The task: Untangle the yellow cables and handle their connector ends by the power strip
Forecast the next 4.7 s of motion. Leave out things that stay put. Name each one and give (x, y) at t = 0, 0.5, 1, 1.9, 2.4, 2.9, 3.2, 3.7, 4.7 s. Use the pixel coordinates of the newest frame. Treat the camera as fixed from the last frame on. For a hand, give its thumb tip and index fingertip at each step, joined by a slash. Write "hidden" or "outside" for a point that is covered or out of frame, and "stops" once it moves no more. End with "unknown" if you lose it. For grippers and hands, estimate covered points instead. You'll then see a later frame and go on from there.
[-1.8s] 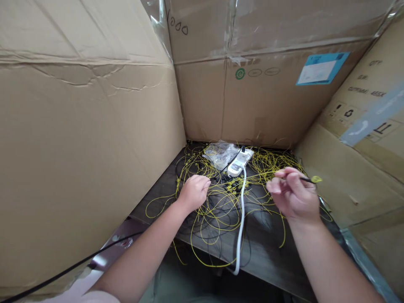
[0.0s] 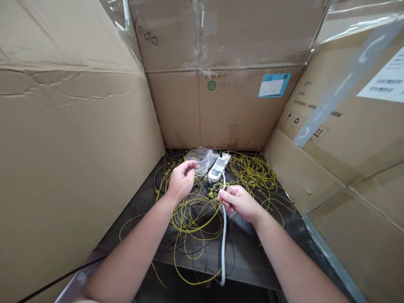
thin yellow cable with connector ends: (203, 225) (206, 225) (204, 226) (210, 225) (207, 221) (209, 224) (210, 223) (233, 184) (230, 184)
left hand: (199, 172)/(202, 167) (219, 189)/(223, 187) (219, 187)/(222, 192) (218, 187)/(217, 195) (207, 182)/(209, 186) (214, 187)/(216, 189) (217, 188)/(218, 190) (212, 183)/(214, 186) (215, 186)/(217, 187)
right hand: (220, 191)/(220, 201) (219, 192)/(220, 203) (217, 192)/(217, 205) (219, 192)/(215, 195) (218, 185)/(217, 183) (217, 190)/(214, 194) (219, 190)/(220, 195) (276, 169)/(278, 177) (247, 175)/(245, 181)

